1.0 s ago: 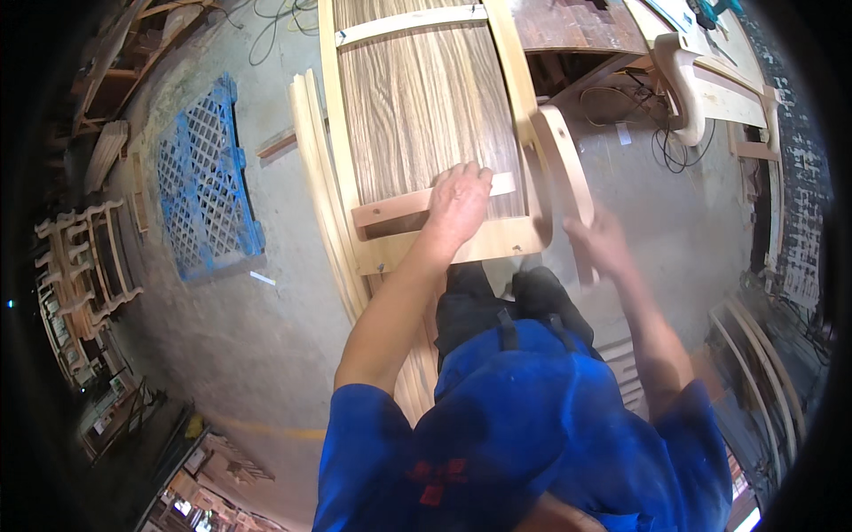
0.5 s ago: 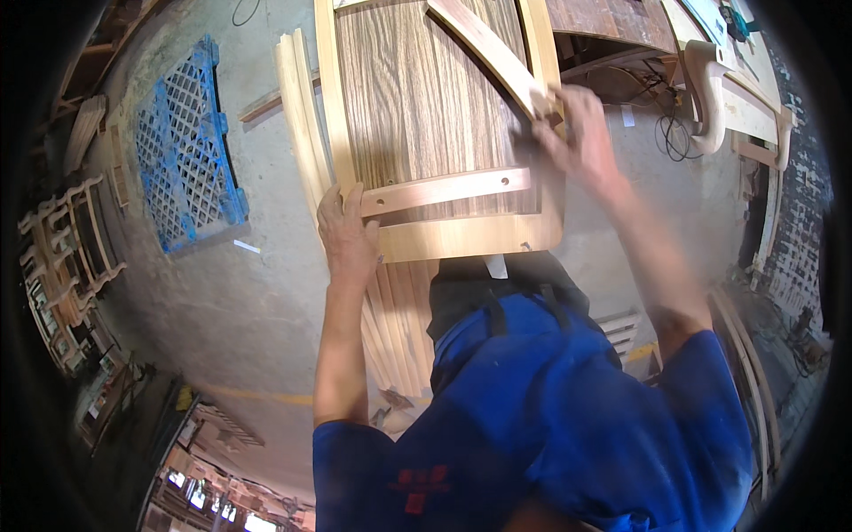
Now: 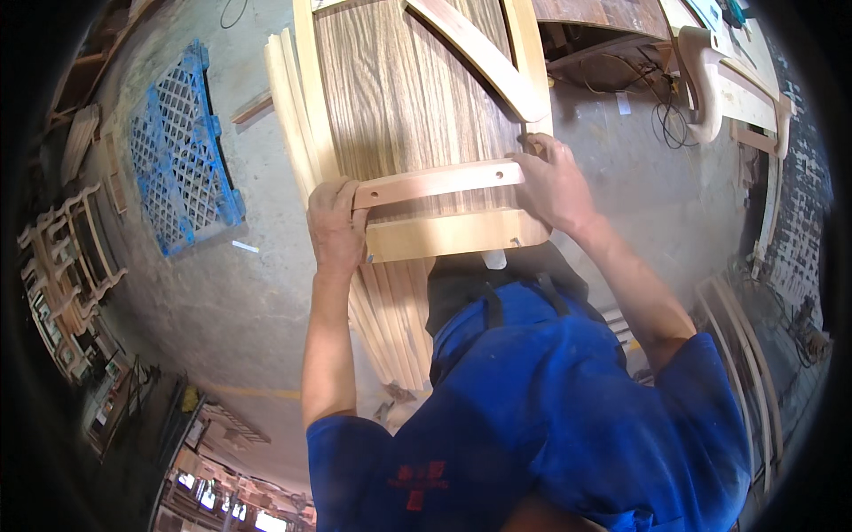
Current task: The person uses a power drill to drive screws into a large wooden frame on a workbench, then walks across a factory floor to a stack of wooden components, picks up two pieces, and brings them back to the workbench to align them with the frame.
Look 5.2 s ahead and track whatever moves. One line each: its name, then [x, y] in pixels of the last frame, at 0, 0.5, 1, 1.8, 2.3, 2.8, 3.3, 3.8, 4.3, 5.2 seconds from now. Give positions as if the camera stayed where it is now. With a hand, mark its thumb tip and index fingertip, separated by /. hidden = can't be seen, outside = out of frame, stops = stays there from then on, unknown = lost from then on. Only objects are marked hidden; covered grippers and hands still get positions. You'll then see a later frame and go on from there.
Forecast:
short curved wooden slat with two holes: [438, 181] [439, 179] [438, 165] [437, 176] [435, 179] [436, 179] [435, 176] [434, 181] [435, 178] [451, 104]
short curved wooden slat with two holes: [481, 51] [481, 51] [481, 51] [481, 51] [481, 51] [481, 51] [481, 51] [481, 51] [471, 45] [567, 77]
left hand: [362, 207]/[358, 185] [358, 209]/[356, 182] [354, 198]/[351, 171] [354, 206]/[351, 179] [362, 202]/[357, 182] [365, 199]/[361, 183] [361, 199]/[359, 179] [370, 208]/[353, 175] [450, 204]/[432, 154] [470, 130]/[446, 113]
right hand: [529, 178]/[520, 155] [525, 180]/[519, 156] [526, 164]/[522, 140] [522, 181]/[517, 157] [526, 179]/[518, 157] [533, 177]/[518, 155] [533, 178]/[517, 154] [528, 187]/[516, 158] [494, 97]/[497, 56] [571, 152]/[576, 102]

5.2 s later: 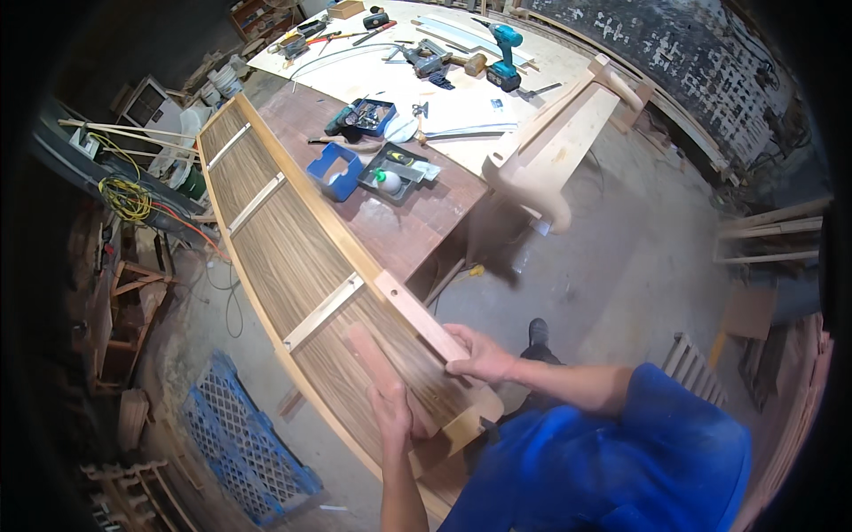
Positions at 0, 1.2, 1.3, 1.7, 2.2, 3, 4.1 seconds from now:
short curved wooden slat with two holes: [386, 378] [550, 162] [547, 158] [558, 180] [588, 181] [572, 213] [554, 230]
short curved wooden slat with two holes: [425, 323] [562, 155] [558, 152] [554, 166] [581, 170] [562, 201] [546, 216]
left hand: [403, 387]/[389, 382] [561, 151]/[547, 150] [551, 143]/[532, 141] [523, 151]/[492, 155] [546, 171]/[522, 177] [527, 211]/[503, 221] [551, 215]/[532, 220]
right hand: [452, 366]/[442, 330] [587, 186]/[568, 157] [586, 182]/[564, 155] [595, 180]/[561, 168] [624, 166]/[587, 169] [611, 200]/[564, 187] [600, 221]/[561, 193]

